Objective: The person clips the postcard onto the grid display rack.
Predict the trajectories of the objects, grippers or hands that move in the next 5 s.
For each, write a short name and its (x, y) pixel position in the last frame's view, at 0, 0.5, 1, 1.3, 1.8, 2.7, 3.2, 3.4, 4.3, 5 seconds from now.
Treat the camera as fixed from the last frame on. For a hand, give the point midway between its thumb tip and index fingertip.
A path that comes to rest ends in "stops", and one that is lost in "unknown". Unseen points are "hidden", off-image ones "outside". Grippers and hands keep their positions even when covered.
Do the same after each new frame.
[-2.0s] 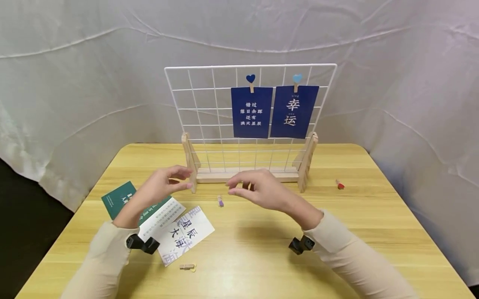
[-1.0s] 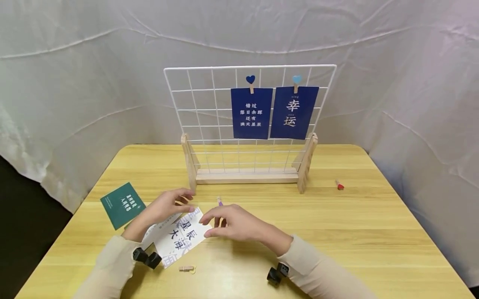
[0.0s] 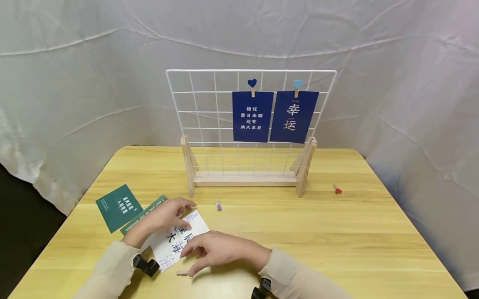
white postcard with large Chinese characters: (178, 240) (179, 241) (178, 240) (179, 239) (179, 237) (179, 237) (179, 236) (178, 233) (181, 217) (184, 203)
wooden clip with yellow heart: (184, 273) (184, 273) (184, 274) (184, 273) (185, 272) (192, 265) (196, 262) (194, 257) (202, 236) (209, 201)
left hand: (195, 216) (193, 219) (193, 219) (192, 220) (192, 218) (193, 216) (193, 210) (192, 208) (186, 193) (188, 182)
right hand: (188, 266) (185, 274) (185, 272) (187, 270) (189, 267) (194, 261) (197, 260) (197, 258) (200, 234) (207, 196)

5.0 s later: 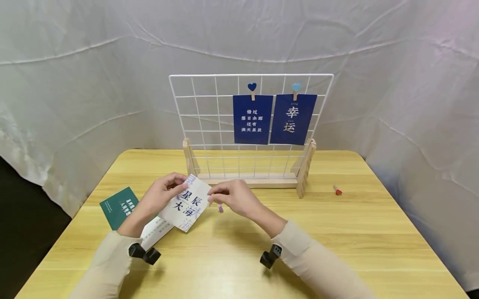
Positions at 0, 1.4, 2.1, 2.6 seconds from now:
white postcard with large Chinese characters: (186, 203) (203, 168) (207, 152) (207, 143)
wooden clip with yellow heart: (210, 202) (209, 151) (212, 134) (214, 122)
left hand: (190, 183) (193, 153) (194, 138) (193, 130)
right hand: (209, 197) (209, 147) (212, 131) (213, 117)

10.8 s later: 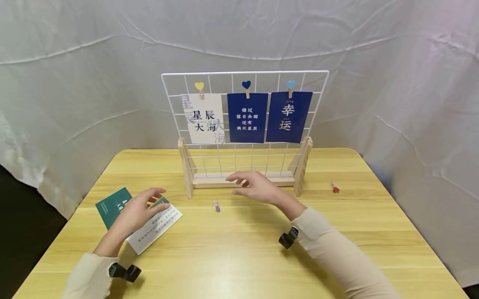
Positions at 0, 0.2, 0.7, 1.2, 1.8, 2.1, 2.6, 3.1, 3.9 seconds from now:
white postcard with green stripe: (154, 225) (154, 225) (154, 225) (153, 225) (154, 224) (153, 225) (155, 224) (158, 223) (174, 223)
wooden clip with purple heart: (217, 207) (217, 207) (217, 207) (217, 207) (217, 207) (217, 207) (219, 209) (221, 211) (231, 208)
left hand: (169, 197) (167, 202) (161, 210) (155, 216) (148, 221) (146, 223) (148, 222) (151, 214) (161, 212)
right hand: (230, 186) (227, 189) (220, 198) (215, 204) (215, 208) (215, 209) (218, 212) (222, 212) (230, 209)

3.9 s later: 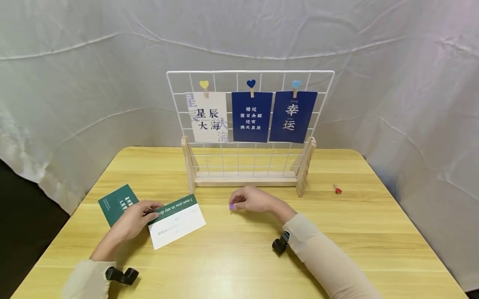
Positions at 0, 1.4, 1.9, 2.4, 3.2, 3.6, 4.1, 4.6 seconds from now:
white postcard with green stripe: (176, 221) (196, 224) (206, 226) (224, 218) (246, 196) (253, 187) (263, 184) (268, 177)
wooden clip with purple heart: (233, 207) (253, 199) (259, 197) (267, 189) (280, 178) (283, 174) (287, 163) (286, 155)
left hand: (163, 210) (190, 207) (203, 207) (216, 201) (234, 191) (240, 189) (253, 193) (264, 189)
right hand: (232, 208) (253, 200) (259, 197) (266, 189) (279, 179) (282, 175) (287, 161) (286, 152)

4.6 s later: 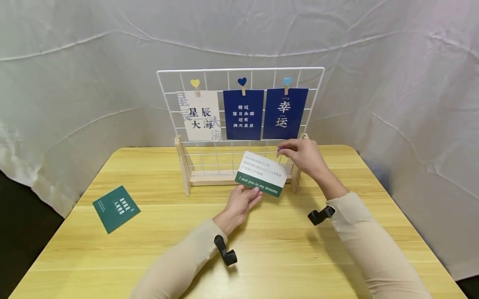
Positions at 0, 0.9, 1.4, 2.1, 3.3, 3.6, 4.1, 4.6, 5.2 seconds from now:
white postcard with green stripe: (262, 174) (266, 168) (267, 166) stops
left hand: (259, 187) (269, 178) (269, 177) (267, 177) (257, 178) (252, 179) (243, 190) (230, 196) (200, 195)
right hand: (280, 149) (274, 147) (271, 147) (270, 147) (282, 153) (287, 158) (300, 166) (310, 165) (320, 165)

